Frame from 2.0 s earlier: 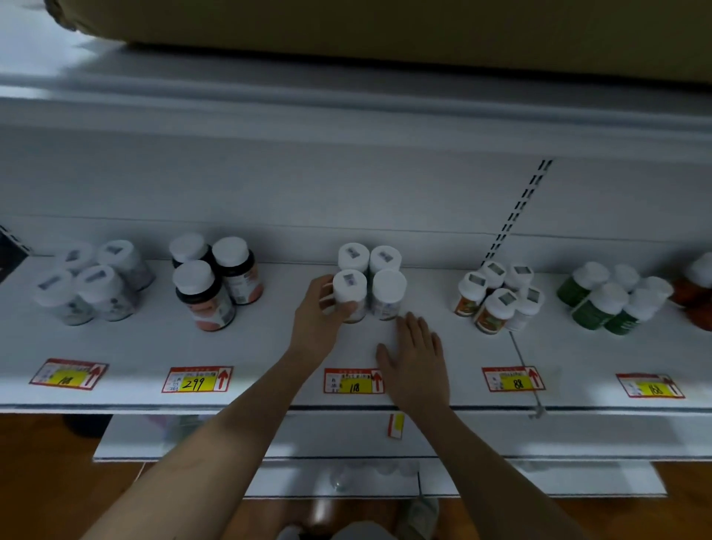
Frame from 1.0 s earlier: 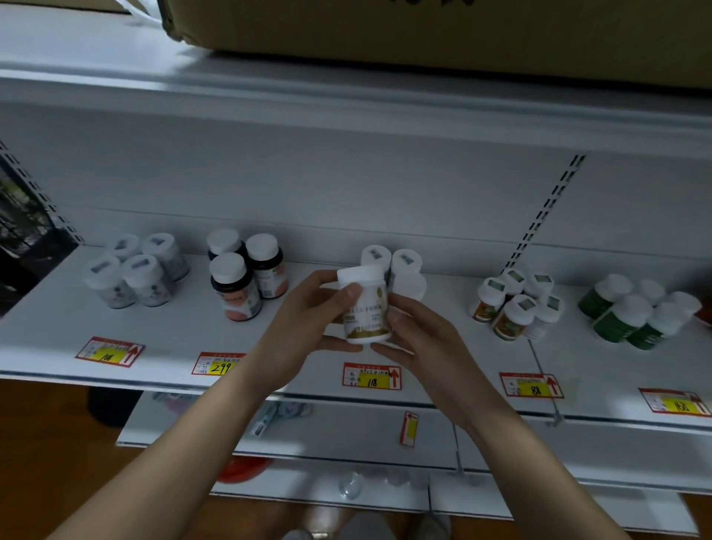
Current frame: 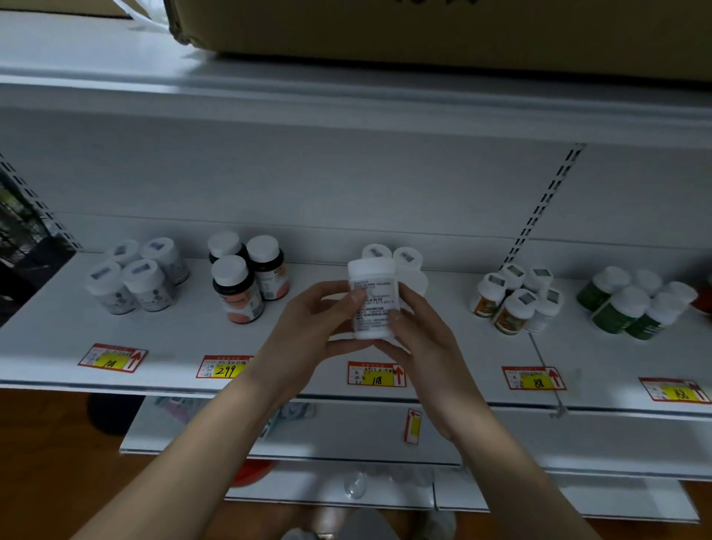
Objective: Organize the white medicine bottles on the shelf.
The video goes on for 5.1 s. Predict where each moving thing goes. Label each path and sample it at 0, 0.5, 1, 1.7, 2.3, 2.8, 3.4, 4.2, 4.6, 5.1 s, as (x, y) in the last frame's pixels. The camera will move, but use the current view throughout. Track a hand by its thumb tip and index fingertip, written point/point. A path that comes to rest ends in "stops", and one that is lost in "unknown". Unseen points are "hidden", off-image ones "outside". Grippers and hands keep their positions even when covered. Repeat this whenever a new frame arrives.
white medicine bottle with stickered cap: (374, 298) (392, 318) (414, 334) (426, 341) (465, 324) (436, 295) (439, 284) (412, 276) (402, 281) (386, 306)
left hand: (359, 295)/(364, 292) (376, 308)/(384, 308) (389, 319)/(397, 317) (396, 321)/(396, 315) (404, 363)/(411, 289) (386, 306)/(387, 243) (393, 247)/(395, 293) (389, 300)/(380, 233) (390, 314)/(387, 259) (384, 324)/(374, 288)
right hand: (388, 312)/(382, 279) (384, 333)/(410, 287) (380, 360)/(420, 298) (397, 352)/(422, 305) (413, 355)/(434, 296) (414, 319)/(431, 248) (441, 248)/(400, 306) (408, 304)/(425, 235) (401, 326)/(406, 262) (417, 331)/(415, 314)

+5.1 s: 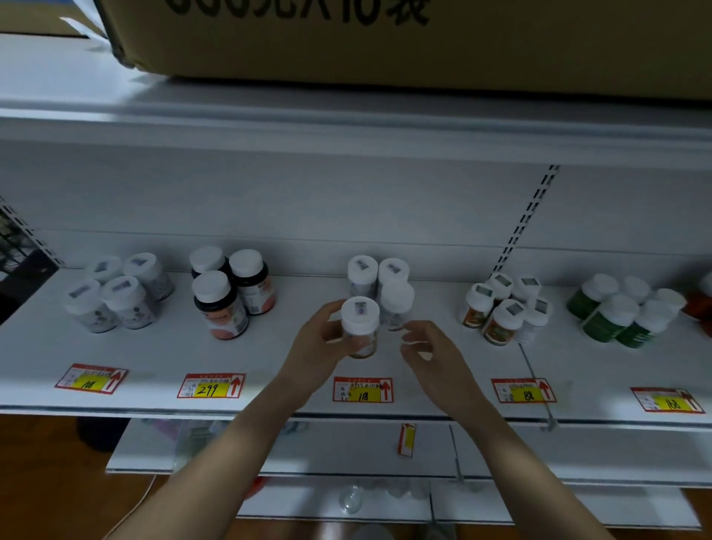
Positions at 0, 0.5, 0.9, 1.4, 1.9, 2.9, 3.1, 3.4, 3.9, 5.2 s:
white medicine bottle with stickered cap: (360, 326) (367, 304) (369, 302) (367, 298) (367, 298) (367, 298) (367, 298) (367, 298) (367, 298) hidden
white medicine bottle with stickered cap: (363, 274) (363, 274) (363, 274) (372, 264) (359, 247) (388, 381) (390, 378) (387, 367) (389, 368) (386, 349)
left hand: (367, 339)/(358, 302) (368, 319)/(359, 288) (363, 303)/(346, 289) (380, 272)/(364, 261) (360, 237)/(336, 242) (385, 332)/(362, 330) (385, 330)/(361, 329) (383, 325)/(368, 320) (379, 326)/(366, 323) (363, 317)/(371, 311)
right hand: (403, 345)/(400, 328) (404, 344)/(419, 318) (406, 345)/(419, 319) (407, 345)/(419, 318) (407, 343)/(419, 317) (403, 366)/(386, 333) (398, 366)/(393, 329) (394, 346)/(390, 315) (376, 361)/(402, 318) (370, 364)/(404, 316)

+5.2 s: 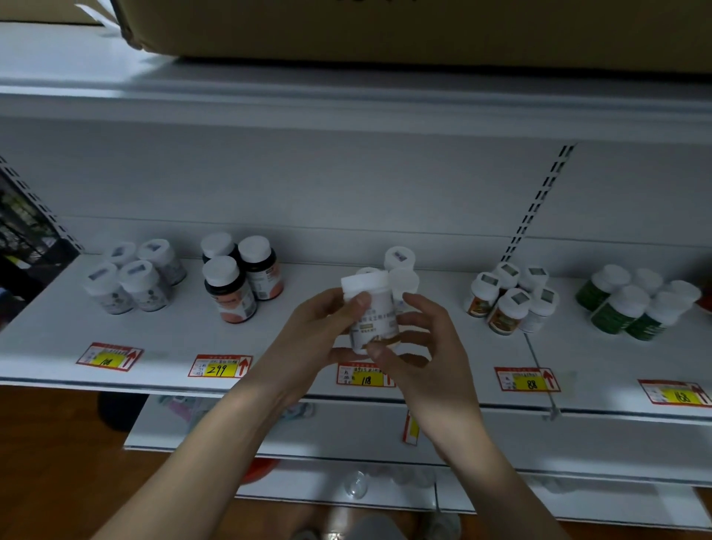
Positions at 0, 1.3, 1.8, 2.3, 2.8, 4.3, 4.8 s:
white medicine bottle with stickered cap: (372, 312) (405, 295) (399, 300) (389, 279) (386, 261) (355, 257) (372, 259)
left hand: (364, 299)/(373, 295) (397, 345)/(395, 272) (383, 257)/(397, 290) (375, 239)/(387, 272) (376, 293)/(384, 225) (370, 266)/(359, 240) (382, 258)/(375, 245)
right hand: (370, 345)/(404, 299) (414, 338)/(411, 268) (420, 250)/(391, 286) (408, 233)/(382, 271) (388, 297)/(400, 234) (413, 327)/(429, 303) (413, 329)/(428, 302)

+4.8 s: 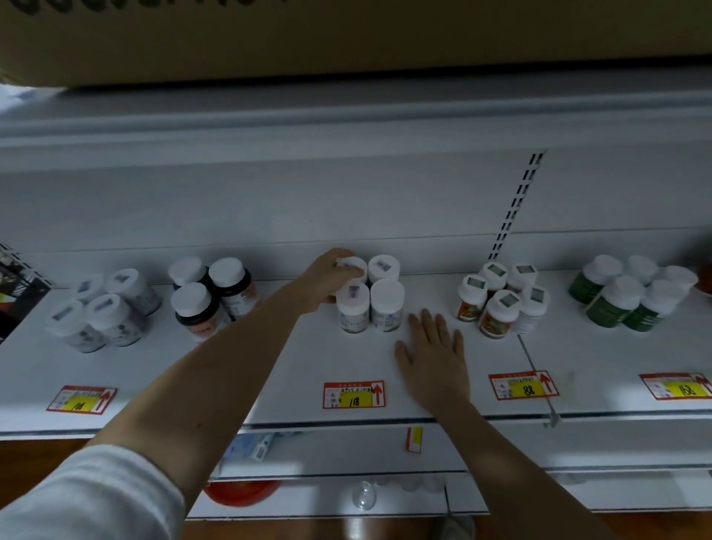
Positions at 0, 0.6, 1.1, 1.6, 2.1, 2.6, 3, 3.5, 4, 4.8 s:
white medicine bottle with stickered cap: (384, 269) (388, 267) (376, 231) (308, 316) (229, 374) (243, 385) (311, 372) (335, 385) (351, 382) (356, 387)
left hand: (362, 269)/(354, 255) (382, 280)/(384, 264) (368, 234)/(362, 201) (320, 285)/(319, 276) (294, 334)/(296, 312) (306, 347)/(318, 324) (336, 338)/(333, 326) (348, 337)/(359, 321) (361, 345)/(368, 321) (360, 337)/(365, 317)
right hand: (400, 341)/(415, 310) (400, 340)/(414, 311) (403, 342)/(414, 312) (368, 320)/(356, 299) (321, 368)/(317, 340) (312, 376)/(339, 328) (382, 347)/(367, 322) (368, 367)/(367, 323) (367, 369)/(384, 318) (386, 348)/(378, 319)

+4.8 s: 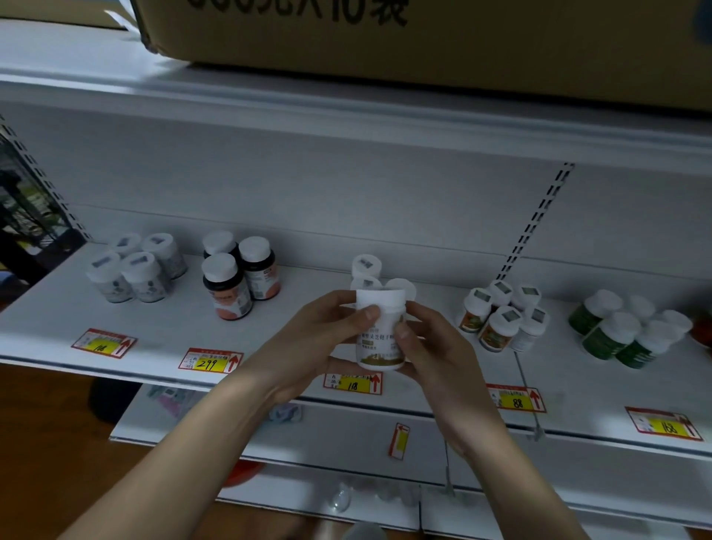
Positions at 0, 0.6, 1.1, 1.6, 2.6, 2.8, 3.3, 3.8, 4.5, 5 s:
white medicine bottle with stickered cap: (380, 328) (391, 311) (404, 299) (407, 319) (384, 306) (382, 307) (375, 310) (401, 231) (410, 259) (403, 272)
left hand: (376, 313)/(380, 301) (376, 360)/(386, 282) (387, 336)/(396, 266) (393, 274)/(403, 297) (367, 331)/(389, 265) (365, 338)/(389, 279) (379, 328)/(381, 289) (405, 242)/(399, 209) (404, 276)/(417, 256) (416, 263)/(411, 250)
right hand: (397, 326)/(393, 302) (396, 345)/(404, 289) (409, 338)/(422, 270) (441, 274)/(403, 294) (394, 335)/(405, 280) (392, 340)/(399, 283) (401, 334)/(397, 307) (406, 338)/(419, 319) stops

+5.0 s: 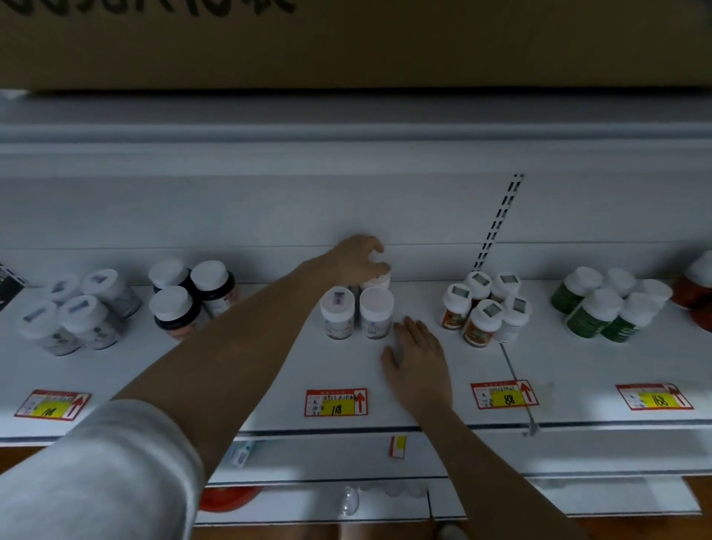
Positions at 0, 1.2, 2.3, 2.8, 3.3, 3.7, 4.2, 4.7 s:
white medicine bottle with plain cap: (376, 311) (358, 318) (338, 339) (321, 346) (326, 348) (330, 333) (336, 320) (327, 332)
left hand: (387, 267)/(381, 251) (374, 286)/(366, 280) (324, 336)/(319, 315) (308, 336)/(309, 320) (311, 333)/(319, 325) (322, 321)/(339, 305) (341, 349)/(332, 287) (326, 386)/(311, 295)
right hand: (388, 348)/(399, 322) (409, 329)/(398, 308) (343, 364)/(342, 319) (329, 366)/(334, 320) (333, 368)/(343, 327) (324, 361)/(350, 308) (340, 353)/(348, 287) (331, 369)/(338, 303)

